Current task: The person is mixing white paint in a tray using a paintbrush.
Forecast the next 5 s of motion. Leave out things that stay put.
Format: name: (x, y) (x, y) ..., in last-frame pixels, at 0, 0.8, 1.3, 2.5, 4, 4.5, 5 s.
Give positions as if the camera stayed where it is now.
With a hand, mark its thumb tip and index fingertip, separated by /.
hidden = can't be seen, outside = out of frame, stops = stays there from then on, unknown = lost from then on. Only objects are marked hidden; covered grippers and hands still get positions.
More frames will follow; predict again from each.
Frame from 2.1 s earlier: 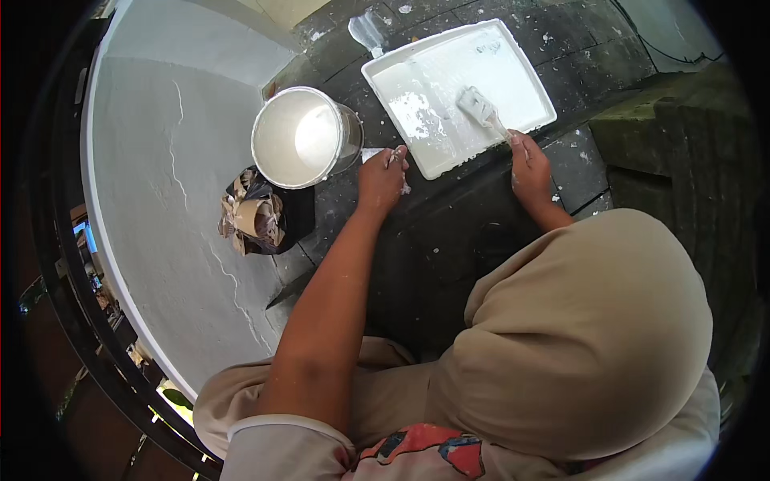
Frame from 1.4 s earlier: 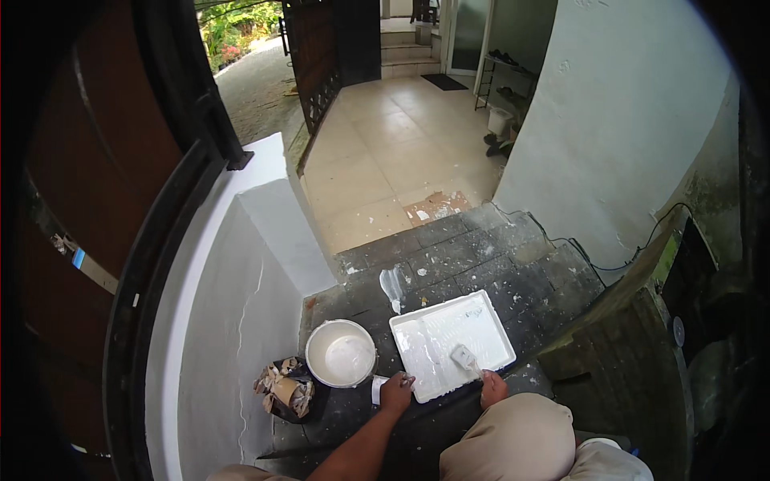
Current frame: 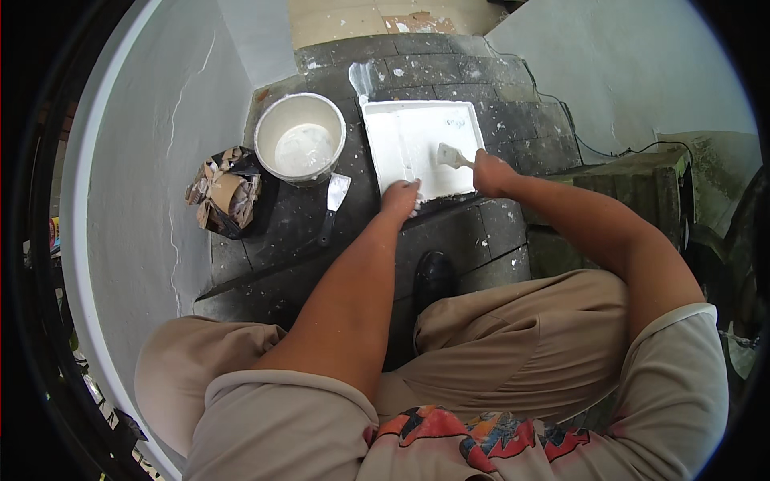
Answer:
paint-covered paintbrush: (456, 158) (403, 150) (389, 137) (382, 126) (416, 146) (391, 161) (400, 167)
left hand: (419, 180)/(419, 192) (390, 191)/(382, 190) (389, 197)/(387, 195) (394, 203)/(386, 187) (388, 201)/(381, 199) stops
right hand: (479, 173)/(483, 162) (412, 151)/(421, 145) (396, 131)/(401, 126) (385, 116)/(402, 118) (407, 131)/(409, 126) (380, 160)/(383, 151) (385, 151)/(389, 143)

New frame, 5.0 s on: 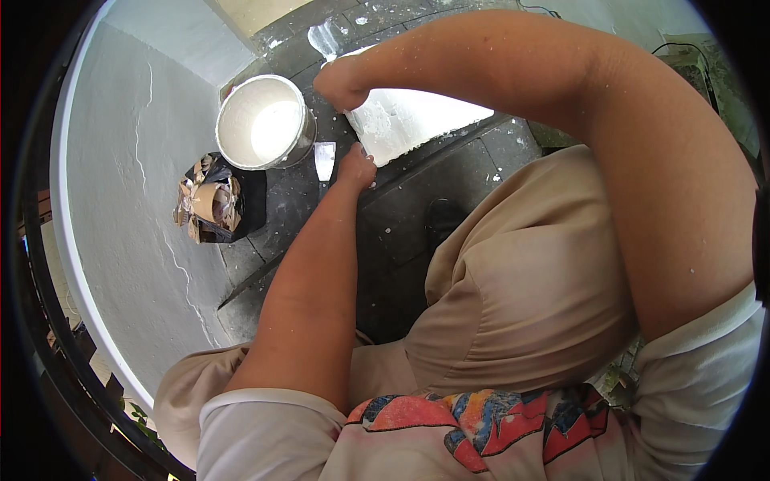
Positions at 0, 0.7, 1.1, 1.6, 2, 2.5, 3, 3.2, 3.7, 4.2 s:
paint-covered paintbrush: (370, 118) (386, 123) (348, 123) (366, 58) (361, 44) (367, 27) (367, 45) (372, 43) (383, 25) (384, 28)
right hand: (346, 108)/(349, 96) (391, 112)/(392, 104) (350, 108)/(365, 97) (372, 43)/(394, 38) (364, 35)/(372, 28) (380, 13)/(390, 7) (385, 34)/(374, 31) (389, 29)/(378, 28) (400, 6)/(394, 4) (390, 16)/(395, 10)

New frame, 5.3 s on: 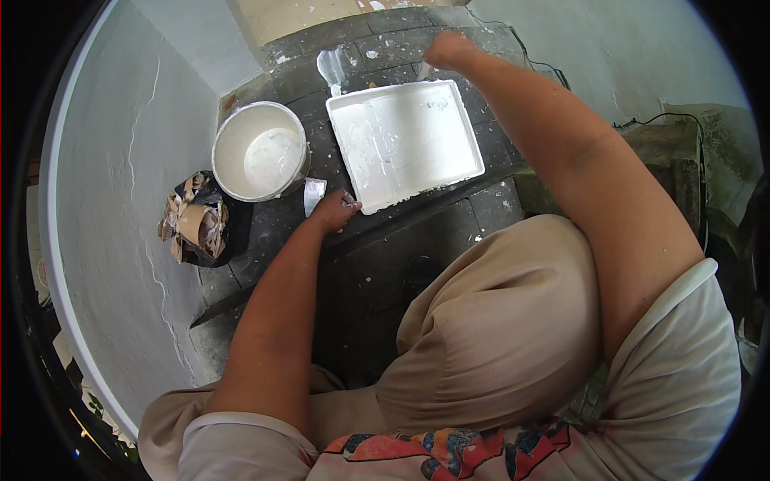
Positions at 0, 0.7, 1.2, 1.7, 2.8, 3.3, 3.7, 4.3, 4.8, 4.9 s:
paint-covered paintbrush: (426, 70) (367, 97) (361, 76) (354, 132) (344, 98) (404, 156) (419, 202) (412, 175) (408, 216) (412, 197)
left hand: (361, 206)/(350, 207) (363, 204)/(354, 202) (365, 202)/(357, 196) (366, 201)/(356, 198) (365, 202)/(356, 196) (362, 201)/(360, 196) stops
right hand: (431, 54)/(441, 51) (375, 88)/(396, 91) (367, 67)/(389, 73) (356, 127)/(365, 134) (348, 89)/(357, 99) (430, 167)/(442, 165) (441, 218)/(449, 215) (443, 190)/(447, 180) (436, 212)/(436, 210) (441, 202)/(439, 198)

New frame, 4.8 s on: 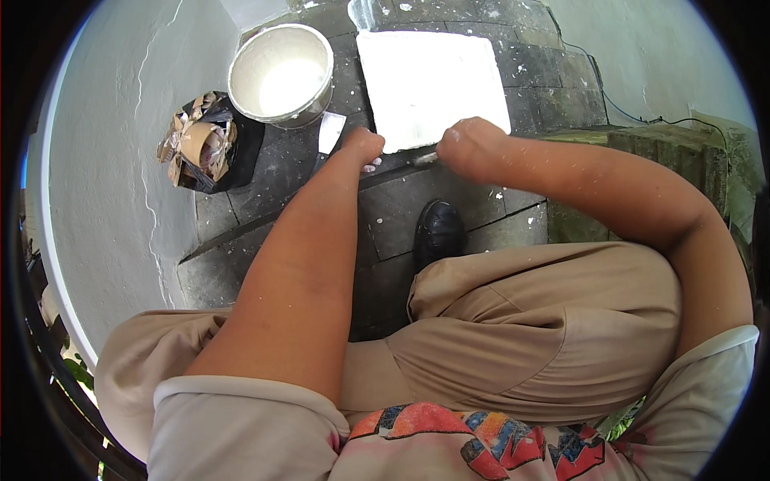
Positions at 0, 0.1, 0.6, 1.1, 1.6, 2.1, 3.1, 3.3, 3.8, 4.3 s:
paint-covered paintbrush: (428, 158) (435, 138) (430, 126) (409, 141) (422, 145) (461, 116) (500, 94) (489, 93) (468, 93) (471, 84)
left hand: (380, 143)/(379, 146) (377, 144)/(376, 147) (382, 143)/(379, 145) (384, 142)/(379, 148) (383, 141)/(379, 148) (382, 142)/(374, 152) (376, 147)/(367, 141) stops
right hand: (459, 157)/(458, 156) (466, 145)/(464, 143) (454, 149)/(465, 143) (424, 164)/(441, 157) (445, 167)/(458, 159) (496, 126)/(503, 121) (517, 109)/(519, 117) (505, 109)/(507, 116) (482, 108)/(483, 115) (490, 104)/(491, 111)

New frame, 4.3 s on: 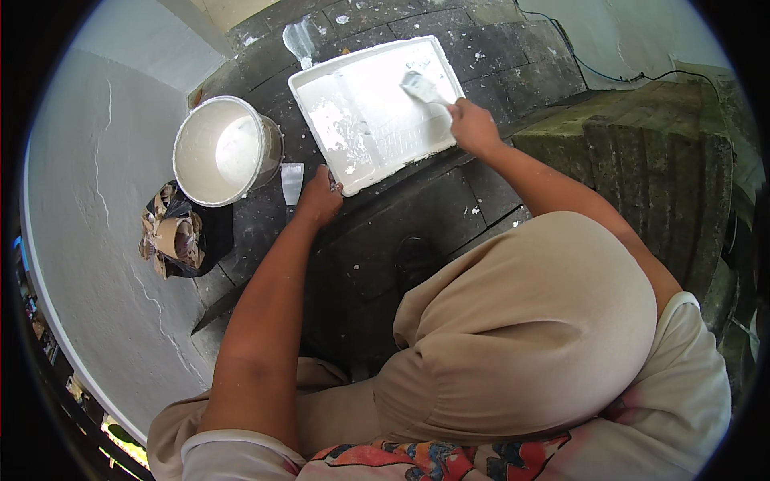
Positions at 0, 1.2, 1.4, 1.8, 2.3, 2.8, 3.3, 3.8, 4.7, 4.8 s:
paint-covered paintbrush: (426, 91) (389, 82) (374, 96) (407, 120) (445, 120) (471, 104) (452, 134) (437, 107) (456, 100) (453, 94)
right hand: (450, 109)/(455, 115) (411, 92)/(417, 100) (405, 104)/(410, 109) (438, 130)/(444, 134) (469, 129)/(474, 131) (491, 109)/(494, 108) (466, 130)/(473, 131) (455, 111)/(465, 122) (469, 104)/(469, 119) (466, 97)/(465, 111)

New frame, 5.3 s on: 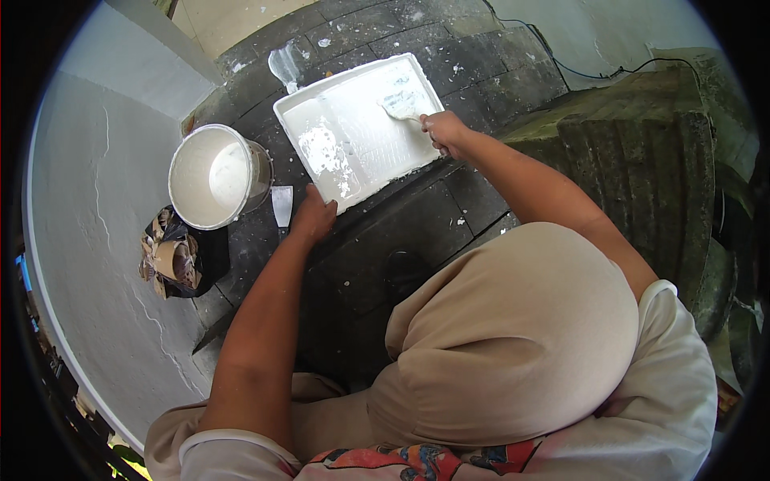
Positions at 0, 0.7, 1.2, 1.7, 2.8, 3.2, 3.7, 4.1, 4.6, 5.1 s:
paint-covered paintbrush: (404, 112) (413, 77) (428, 99) (433, 125) (402, 119) (386, 114) (347, 117) (410, 91) (355, 140) (358, 149)
right hand: (419, 118)/(424, 133) (442, 90)/(445, 91) (447, 113)/(450, 112) (456, 135)/(460, 133) (416, 127)/(424, 130) (410, 114)/(418, 118) (365, 131)/(372, 130) (427, 100)/(436, 105) (379, 146)/(391, 148) (380, 157)/(390, 161)

